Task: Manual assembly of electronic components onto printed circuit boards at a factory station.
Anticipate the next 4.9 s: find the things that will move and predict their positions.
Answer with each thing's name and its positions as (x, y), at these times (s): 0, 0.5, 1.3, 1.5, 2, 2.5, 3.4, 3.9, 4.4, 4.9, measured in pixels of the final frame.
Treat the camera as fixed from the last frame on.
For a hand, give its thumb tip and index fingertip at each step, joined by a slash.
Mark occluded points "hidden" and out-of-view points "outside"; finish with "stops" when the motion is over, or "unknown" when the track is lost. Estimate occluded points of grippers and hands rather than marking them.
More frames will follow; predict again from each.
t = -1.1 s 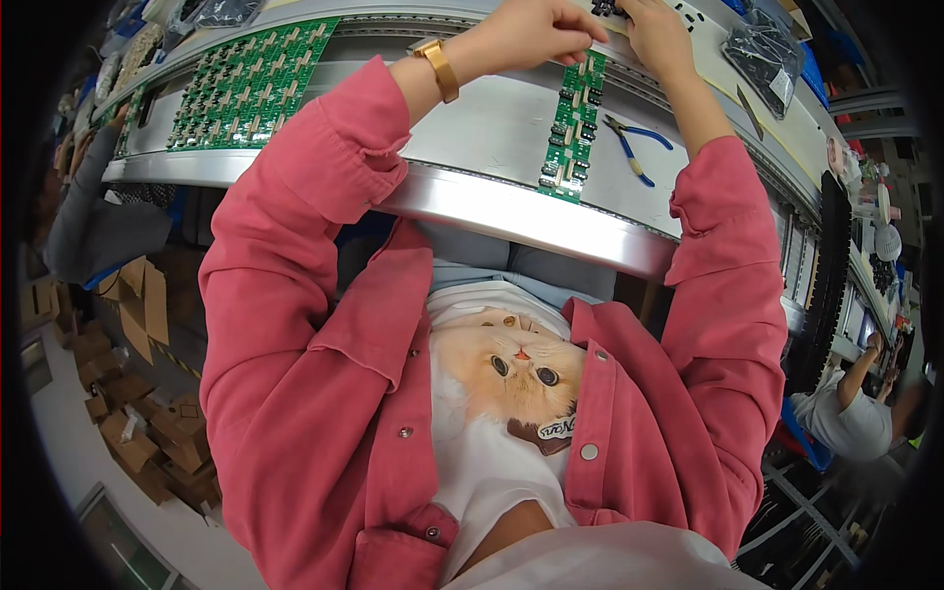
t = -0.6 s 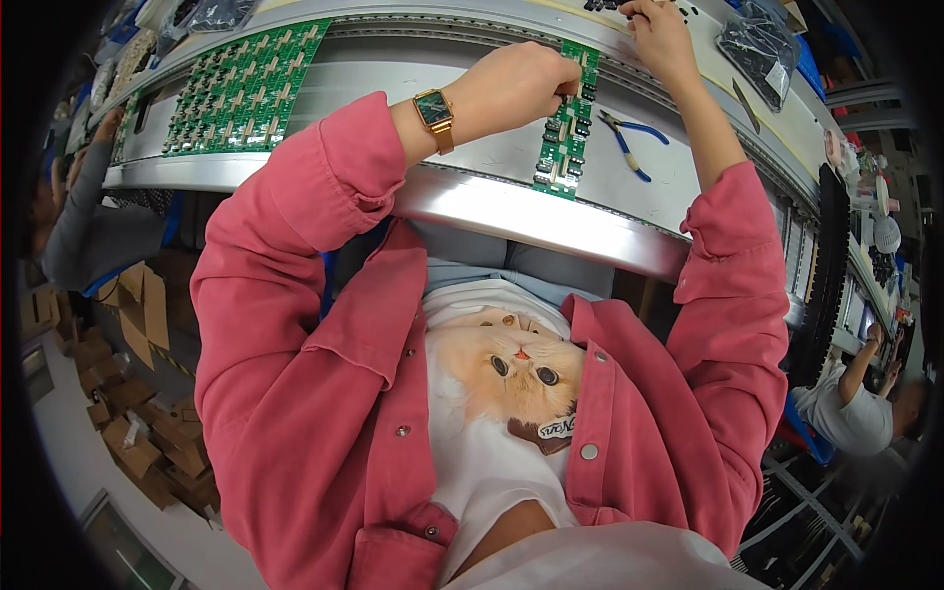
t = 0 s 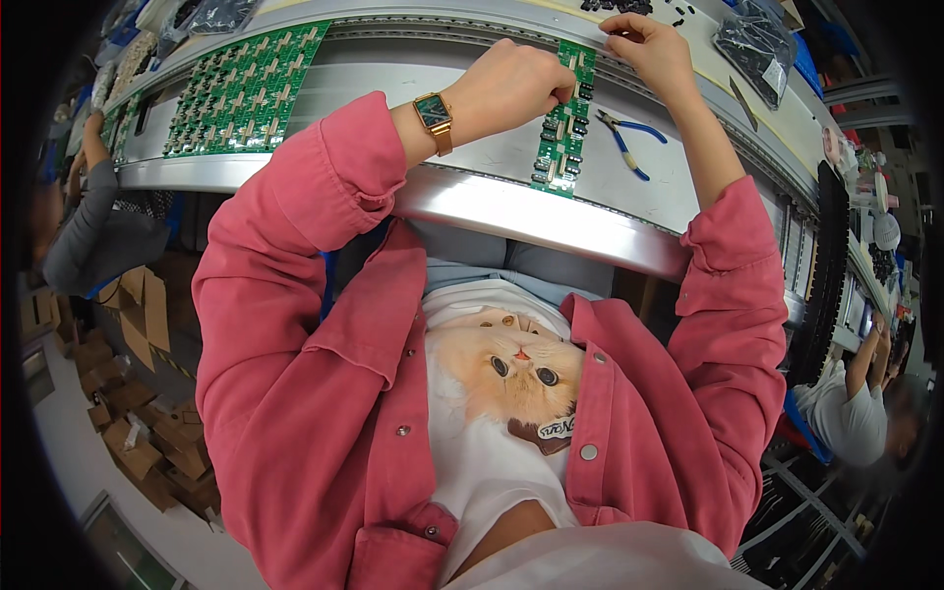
small black capacitor: (612, 32) (598, 52) (597, 60) (592, 59) stops
small black capacitor: hidden hidden hidden hidden hidden (556, 11) (568, 55) (557, 54) stops
small black capacitor: hidden hidden hidden hidden hidden hidden (636, 19) (636, 19) (640, 17) (618, 44)
left hand: (548, 96)/(552, 94) (519, 11)/(519, 12) outside outside outside (546, 17)/(549, 19) (555, 48)/(558, 47) (546, 8)/(549, 8) outside outside
right hand: (611, 43)/(600, 30) (607, 65)/(593, 52) (608, 63)/(596, 56) (604, 61)/(591, 54) (600, 56)/(585, 50) (639, 19)/(625, 3) (640, 23)/(641, 22) (645, 24)/(638, 12) (646, 25)/(636, 14) (620, 37)/(608, 29)

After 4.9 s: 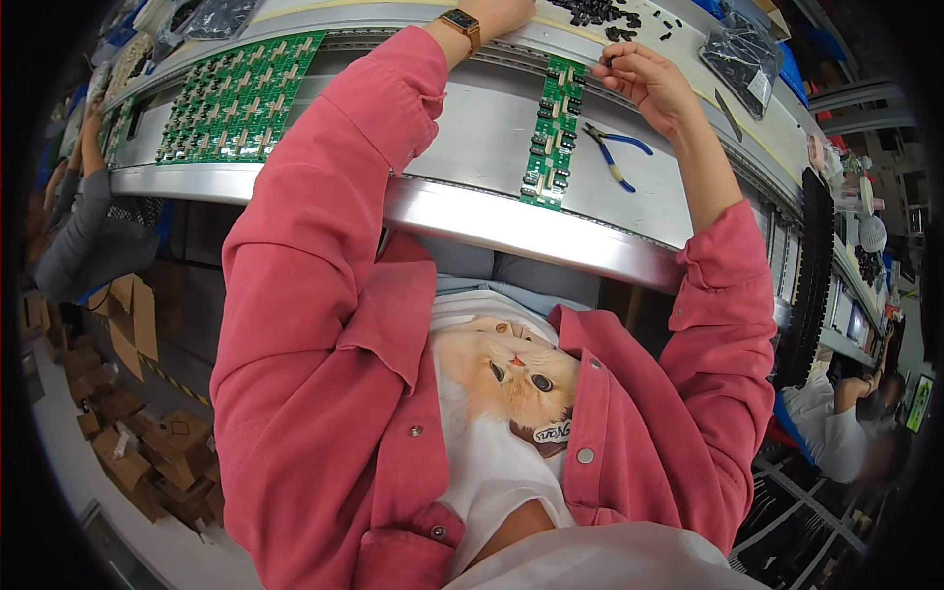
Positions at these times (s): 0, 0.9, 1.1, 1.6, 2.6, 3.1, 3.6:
small black capacitor: (606, 62) (587, 57) (584, 60) (573, 66) (572, 69) (574, 73) (587, 74)
small black capacitor: hidden (523, 12) (530, 16) (535, 25) (545, 67) (550, 77) hidden
left hand: (509, 6)/(505, 9) (518, 18)/(517, 20) (529, 20)/(527, 23) (534, 30)/(534, 29) (529, 62)/(534, 63) (535, 78)/(537, 75) (542, 82)/(547, 78)
right hand: (609, 55)/(597, 48) (591, 61)/(579, 47) (591, 70)/(577, 56) (587, 71)/(574, 64) (590, 71)/(578, 67) (591, 76)/(581, 74) (597, 88)/(597, 76)

